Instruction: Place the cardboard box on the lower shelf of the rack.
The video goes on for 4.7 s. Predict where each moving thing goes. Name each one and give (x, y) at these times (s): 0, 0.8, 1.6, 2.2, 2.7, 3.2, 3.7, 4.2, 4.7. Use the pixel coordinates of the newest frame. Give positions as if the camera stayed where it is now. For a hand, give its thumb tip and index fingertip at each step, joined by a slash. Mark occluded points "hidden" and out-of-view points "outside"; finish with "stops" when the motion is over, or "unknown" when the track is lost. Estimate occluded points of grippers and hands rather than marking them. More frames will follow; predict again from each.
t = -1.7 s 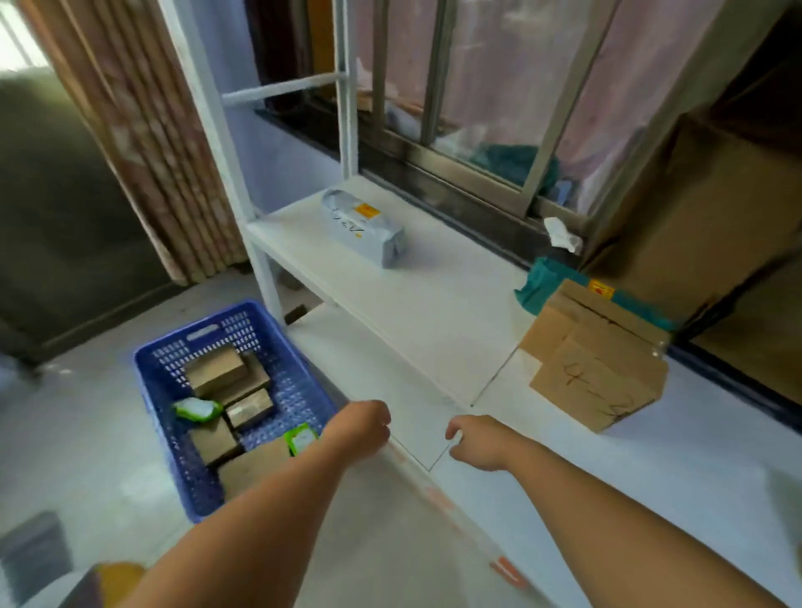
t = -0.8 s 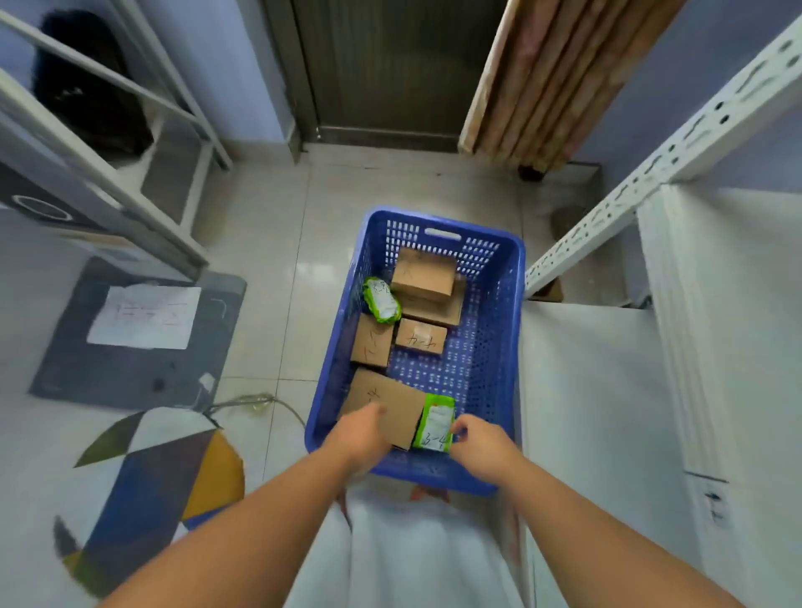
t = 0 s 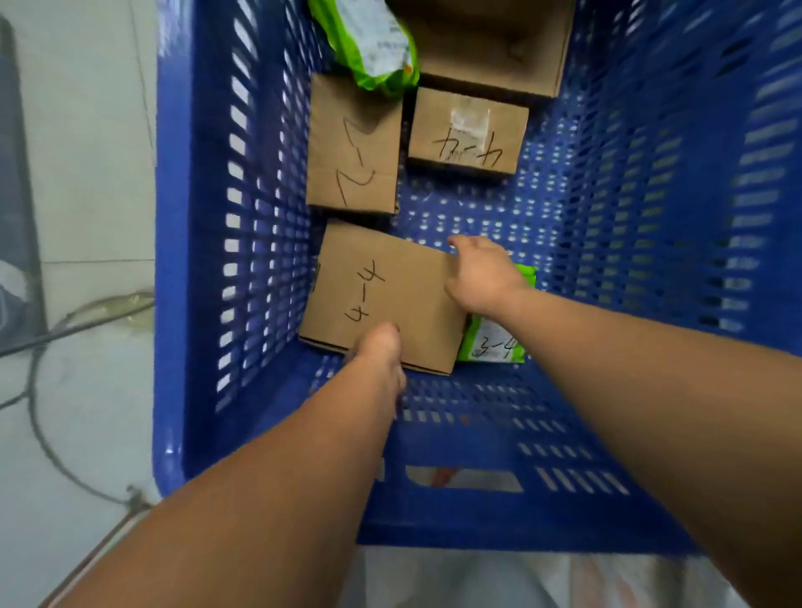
large flat cardboard box marked 4-4: (386, 297) (476, 311) hidden hidden hidden hidden hidden hidden hidden
left hand: (393, 328)/(388, 339) (462, 348)/(396, 307) unknown
right hand: (453, 276)/(454, 237) (514, 295)/(566, 276) unknown

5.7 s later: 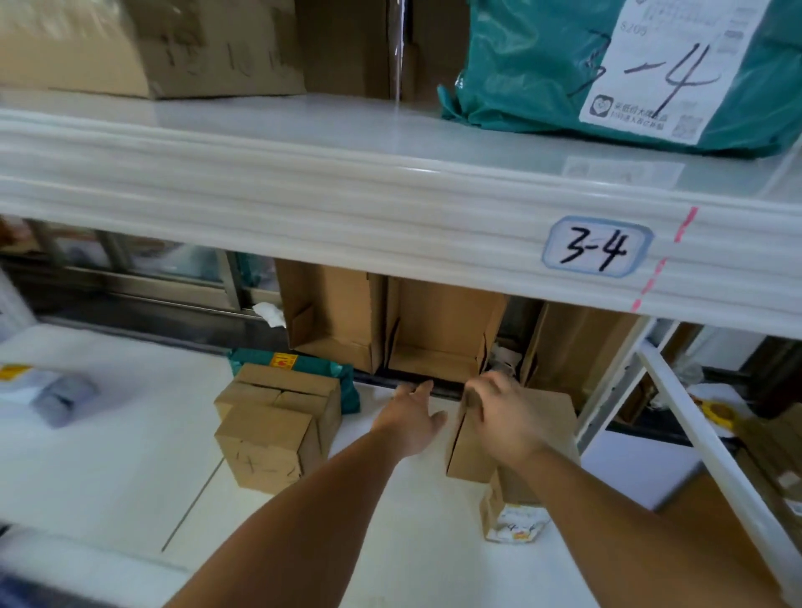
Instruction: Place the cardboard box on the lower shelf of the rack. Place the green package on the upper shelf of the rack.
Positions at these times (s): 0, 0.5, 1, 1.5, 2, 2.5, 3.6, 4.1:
large flat cardboard box marked 4-4: (514, 435) (474, 441) stops
left hand: (443, 408)/(427, 375) (209, 478)/(222, 461) outside outside outside outside outside outside
right hand: (478, 404)/(465, 377) (217, 528)/(230, 515) outside outside outside outside outside outside

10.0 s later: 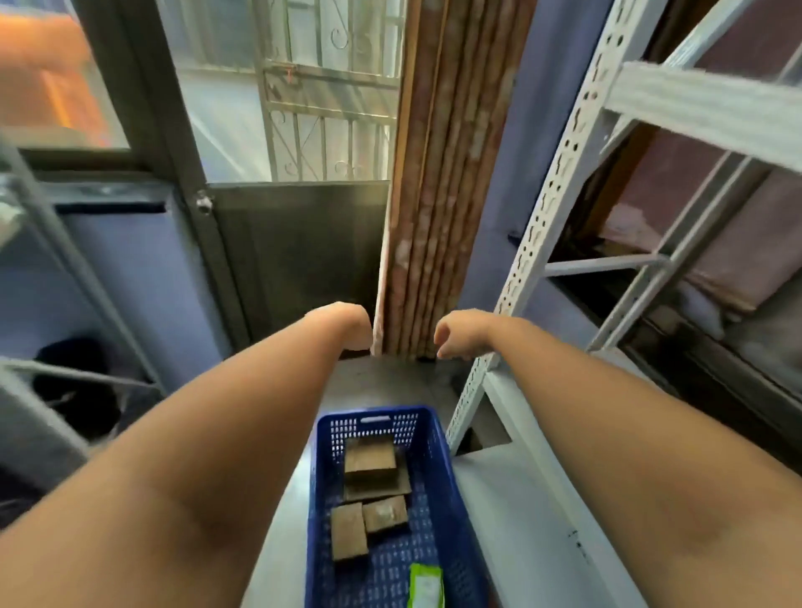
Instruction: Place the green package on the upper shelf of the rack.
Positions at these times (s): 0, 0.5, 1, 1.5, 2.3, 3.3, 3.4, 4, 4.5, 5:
green package marked 3-4: (426, 588) (426, 588) (426, 588) (424, 598) (394, 535) (513, 411) (547, 435) outside hidden hidden
left hand: (365, 345)/(353, 343) (353, 497)/(352, 491) (379, 592)/(379, 597) outside (368, 552)/(372, 555) (483, 417)/(479, 405) (516, 439)/(518, 398) outside unknown
right hand: (440, 355)/(439, 351) (416, 493)/(410, 488) (418, 588)/(424, 591) outside (403, 524)/(403, 541) (546, 432)/(533, 397) (586, 454)/(558, 418) outside unknown

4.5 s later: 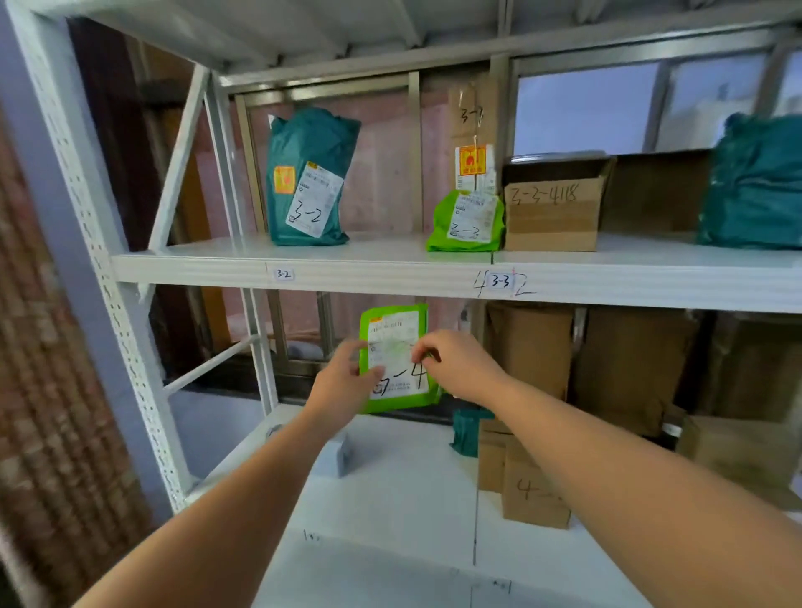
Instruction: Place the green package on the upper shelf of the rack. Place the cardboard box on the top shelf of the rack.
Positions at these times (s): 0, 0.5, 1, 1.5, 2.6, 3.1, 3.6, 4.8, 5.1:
green package marked 3-4: (397, 359) (496, 243) (768, 163) outside outside hidden hidden hidden hidden
left hand: (382, 364)/(371, 341) (468, 292)/(485, 276) (695, 230)/(686, 198) (779, 223)/(781, 201) (457, 294)/(438, 306) (66, 454)/(58, 450) outside outside outside
right hand: (429, 357)/(410, 364) (533, 248)/(520, 246) (778, 181)/(750, 180) outside (495, 263)/(490, 270) (102, 414)/(120, 415) (69, 578)/(59, 587) outside outside

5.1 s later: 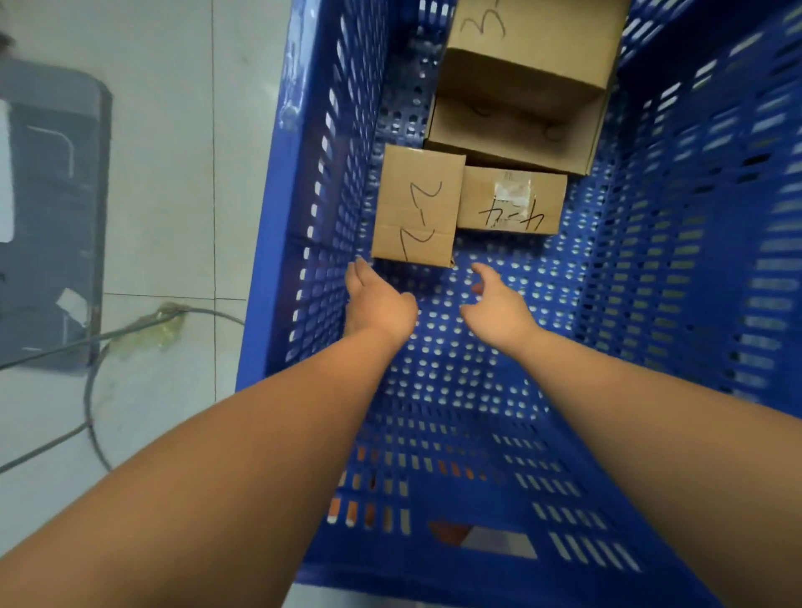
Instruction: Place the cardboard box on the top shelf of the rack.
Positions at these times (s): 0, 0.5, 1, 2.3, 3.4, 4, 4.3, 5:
small cardboard box marked 2-2: (419, 206) (434, 213) (438, 231) hidden hidden hidden hidden hidden
left hand: (399, 292)/(353, 259) (435, 296)/(417, 262) (414, 249)/(378, 191) unknown
right hand: (464, 304)/(474, 261) (462, 291)/(488, 251) (450, 280)/(503, 218) unknown

